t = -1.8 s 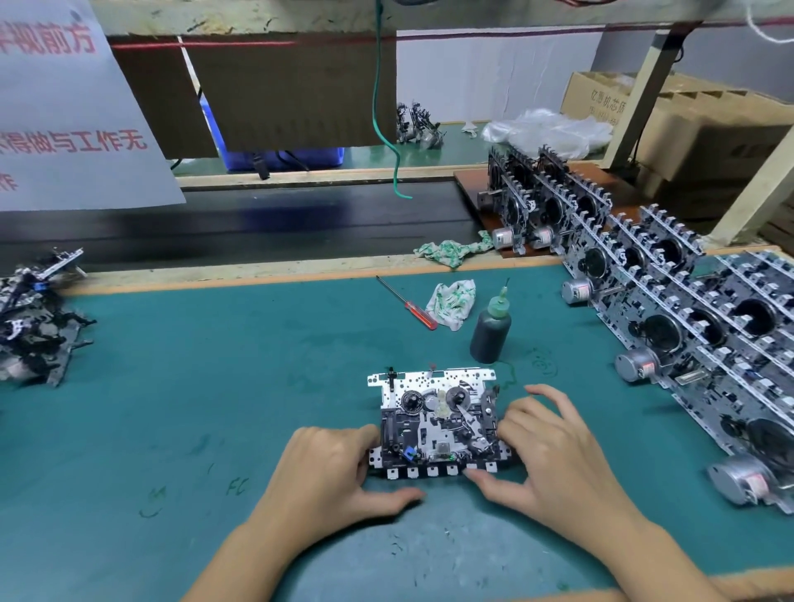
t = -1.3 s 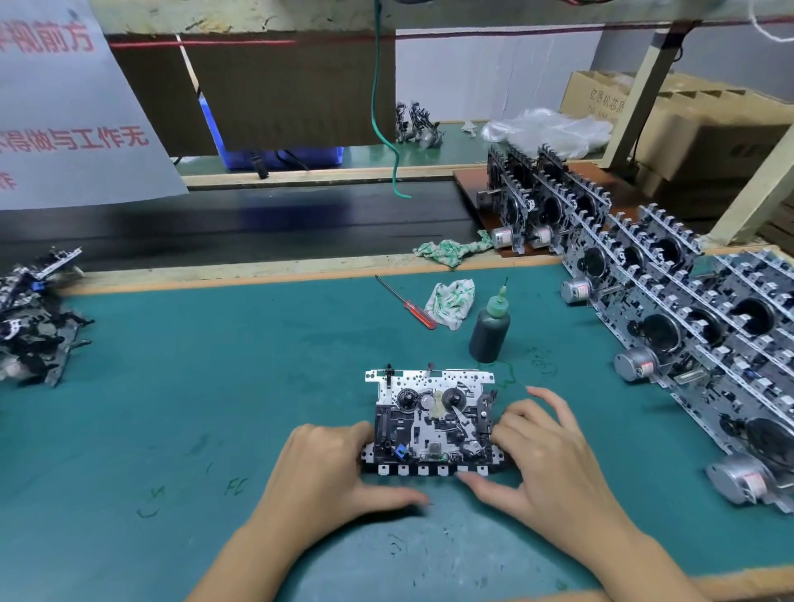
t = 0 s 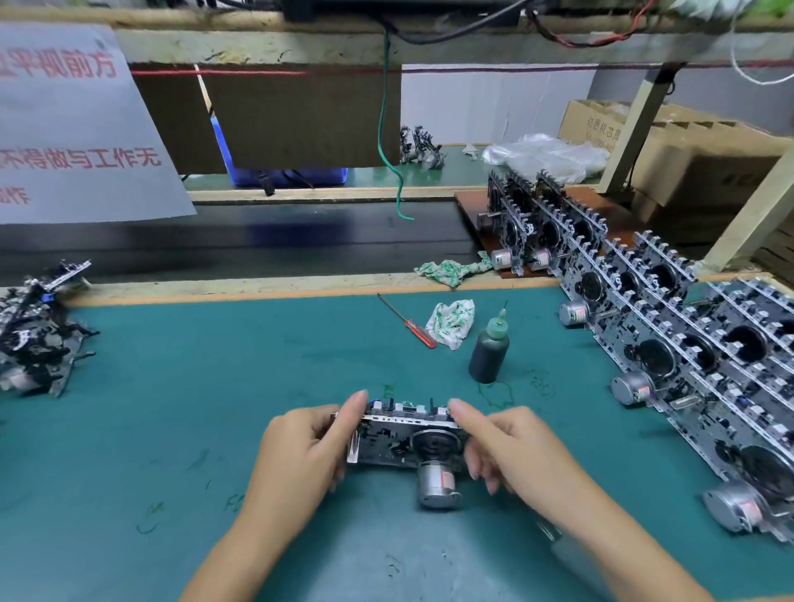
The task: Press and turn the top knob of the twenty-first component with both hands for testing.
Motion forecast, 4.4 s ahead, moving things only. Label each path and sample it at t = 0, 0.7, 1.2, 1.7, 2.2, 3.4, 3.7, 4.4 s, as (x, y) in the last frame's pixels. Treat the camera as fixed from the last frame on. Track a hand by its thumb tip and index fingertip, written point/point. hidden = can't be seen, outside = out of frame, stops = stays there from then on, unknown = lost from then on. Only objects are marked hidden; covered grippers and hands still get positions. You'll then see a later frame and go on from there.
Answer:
metal cassette mechanism with motor: (409, 444) (407, 448) (419, 453) (418, 450) (420, 449) (421, 447) (410, 447) (620, 377)
left hand: (362, 400)/(334, 465) (387, 409)/(383, 389) (420, 415)/(448, 409) (418, 414)/(443, 407) (418, 413)/(446, 405) (423, 414)/(451, 388) (391, 420)/(392, 414) (608, 331)/(594, 329)
right hand: (450, 406)/(472, 480) (444, 452)/(455, 420) (421, 459)/(430, 425) (435, 464)/(446, 437) (434, 462)/(441, 429) (448, 441)/(454, 415) (413, 430)/(453, 419) (653, 354)/(712, 374)

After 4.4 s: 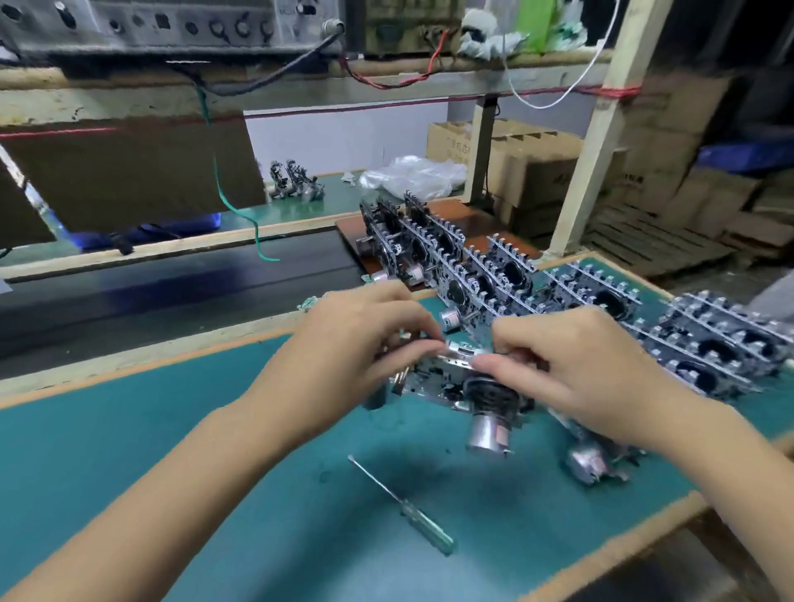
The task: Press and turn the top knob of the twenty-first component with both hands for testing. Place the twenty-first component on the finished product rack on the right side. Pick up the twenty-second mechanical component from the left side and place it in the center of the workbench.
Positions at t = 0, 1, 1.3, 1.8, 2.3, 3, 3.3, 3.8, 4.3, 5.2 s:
metal cassette mechanism with motor: (457, 385) (629, 299) (625, 295) hidden hidden hidden hidden hidden hidden hidden
metal cassette mechanism with motor: hidden hidden hidden hidden outside outside outside (239, 500) (262, 495) (307, 470)
dark oil bottle with green nozzle: (376, 395) (376, 395) (376, 395) (376, 395) (376, 395) (376, 395) (376, 395) (376, 395) (376, 395) (380, 372)
green-handled screwdriver: (404, 506) (404, 506) (404, 506) (404, 506) (404, 506) (404, 506) (404, 506) (403, 475) (402, 447) (400, 443)
left hand: (440, 345)/(433, 344) (635, 267)/(626, 259) (636, 253)/(629, 244) (320, 442)/(335, 472) outside outside outside (282, 559)/(261, 424) (280, 560)/(258, 431) (314, 566)/(292, 401)
right hand: (474, 359)/(521, 365) (639, 265)/(675, 280) (633, 249)/(643, 241) (324, 492)/(342, 483) outside outside outside (309, 469)/(317, 491) (410, 450)/(389, 418) (358, 389)/(381, 359)

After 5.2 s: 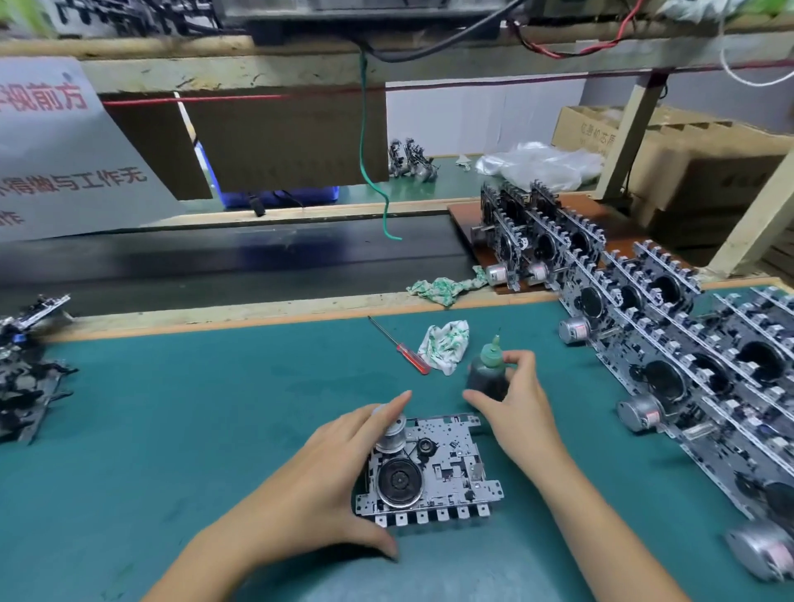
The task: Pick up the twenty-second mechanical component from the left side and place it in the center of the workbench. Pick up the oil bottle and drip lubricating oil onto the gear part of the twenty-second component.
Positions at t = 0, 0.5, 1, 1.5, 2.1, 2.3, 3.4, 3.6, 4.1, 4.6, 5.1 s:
metal cassette mechanism with motor: (428, 470) (419, 390) (405, 403) (391, 416) (391, 415) (382, 397) (424, 452) (415, 453) (404, 444) (395, 423) (400, 429)
dark oil bottle with green nozzle: (488, 375) (549, 328) (488, 386) (479, 392) (499, 385) (558, 359) (512, 371) (508, 376) stops
green-handled screwdriver: (535, 469) (553, 473) (553, 473) (553, 473) (553, 473) (553, 473) (553, 473) (553, 473) (553, 473) (517, 432) (498, 411)
left hand: (411, 564)/(408, 389) (401, 378)/(421, 372) unknown
right hand: (463, 388)/(493, 362) (552, 327)/(544, 317) (468, 362)/(463, 376) (459, 369)/(456, 391) (476, 361)/(474, 366) (572, 327)/(537, 345) (465, 374)/(504, 339) (431, 528)/(415, 380) (419, 536)/(381, 475) (463, 406)/(494, 426) (497, 412)/(502, 422)

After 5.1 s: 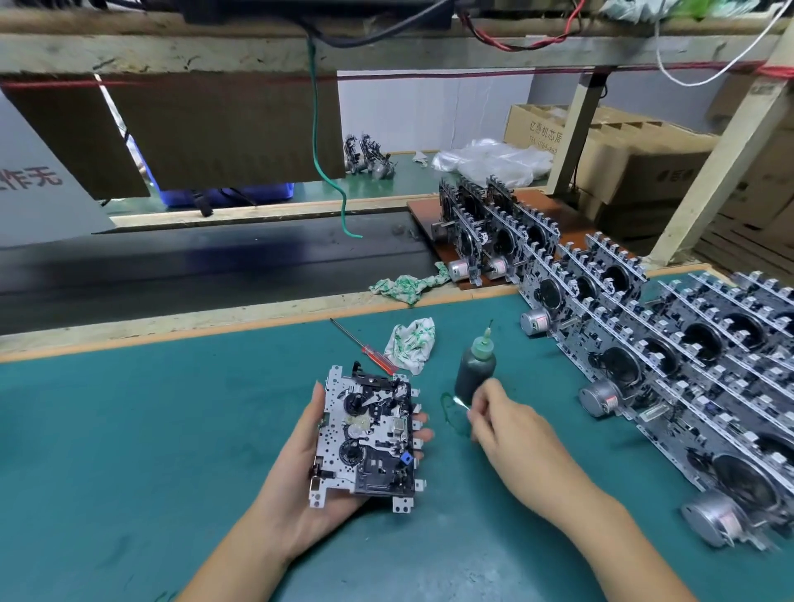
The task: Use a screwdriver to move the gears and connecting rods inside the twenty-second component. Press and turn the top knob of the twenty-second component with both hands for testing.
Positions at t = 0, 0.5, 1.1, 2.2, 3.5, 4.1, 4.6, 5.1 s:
metal cassette mechanism with motor: (368, 438) (367, 436) (369, 437) (370, 438) (366, 500) (384, 495) (394, 495) (395, 495)
green-handled screwdriver: (466, 407) (486, 482) (479, 494) hidden (489, 457) stops
left hand: (341, 391)/(409, 403) (322, 380)/(403, 409) (332, 385)/(403, 408) (330, 384)/(401, 407) (332, 389)/(382, 475) (400, 580)/(328, 531) (390, 586)/(305, 584) (395, 566)/(315, 584)
right hand: (466, 408)/(471, 418) (402, 434)/(417, 478) (401, 443)/(426, 485) (400, 434)/(448, 495) (419, 531)/(437, 476) (428, 543)/(474, 521) (436, 540)/(481, 524) (433, 558)/(483, 537)

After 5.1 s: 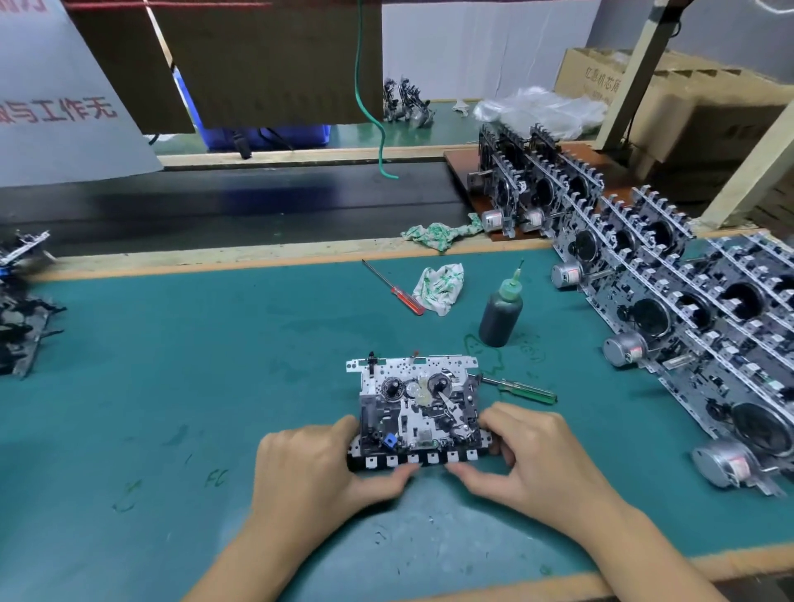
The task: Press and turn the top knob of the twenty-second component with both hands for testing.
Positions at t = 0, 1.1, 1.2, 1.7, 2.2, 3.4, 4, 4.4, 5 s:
metal cassette mechanism with motor: (417, 411) (415, 410) (412, 404) (411, 399) (419, 398) (421, 397) (425, 397) (414, 397) (647, 274)
left hand: (414, 467)/(343, 474) (360, 383)/(347, 453) (372, 356)/(338, 449) (417, 361)/(434, 329) (423, 364)/(446, 350) (426, 367)/(456, 345) (432, 367)/(462, 354) (407, 375)/(406, 366) (680, 217)/(650, 208)
right hand: (448, 466)/(495, 454) (455, 377)/(482, 443) (458, 368)/(480, 434) (426, 408)/(431, 368) (424, 403)/(429, 369) (424, 404)/(429, 372) (450, 417)/(461, 396) (424, 378)/(454, 361) (685, 224)/(746, 260)

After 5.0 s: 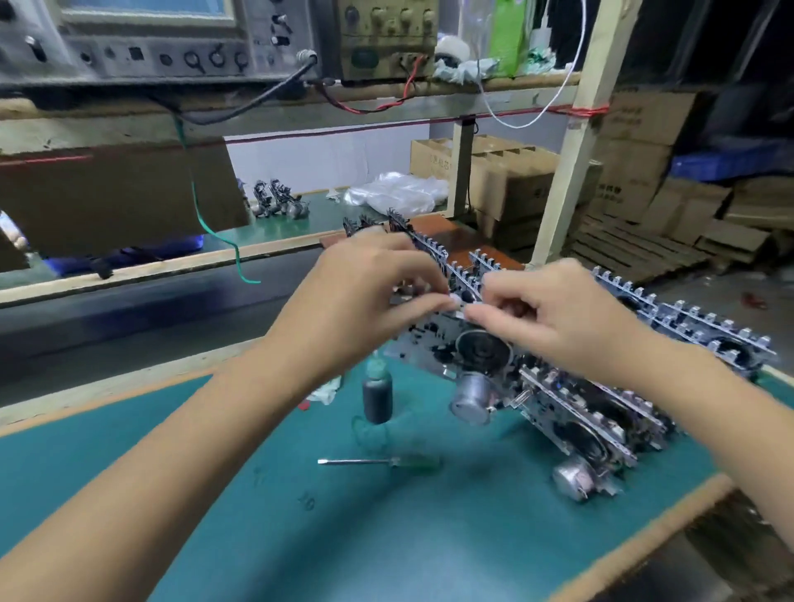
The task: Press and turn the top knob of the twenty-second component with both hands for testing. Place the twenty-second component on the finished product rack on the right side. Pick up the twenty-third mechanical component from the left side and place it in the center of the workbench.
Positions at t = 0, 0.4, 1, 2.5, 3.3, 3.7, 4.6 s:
metal cassette mechanism with motor: (449, 348) (554, 218) (525, 269) hidden hidden hidden hidden
metal cassette mechanism with motor: hidden hidden hidden outside (282, 527) (288, 521) (290, 522)
left hand: (456, 301)/(441, 294) (529, 192)/(553, 163) (519, 250)/(519, 246) outside outside/(242, 467) outside/(230, 449) outside/(253, 457)
right hand: (462, 304)/(506, 325) (556, 186)/(574, 205) (519, 239)/(538, 241) outside (309, 552)/(321, 518) (343, 492)/(342, 479) (359, 394)/(374, 373)

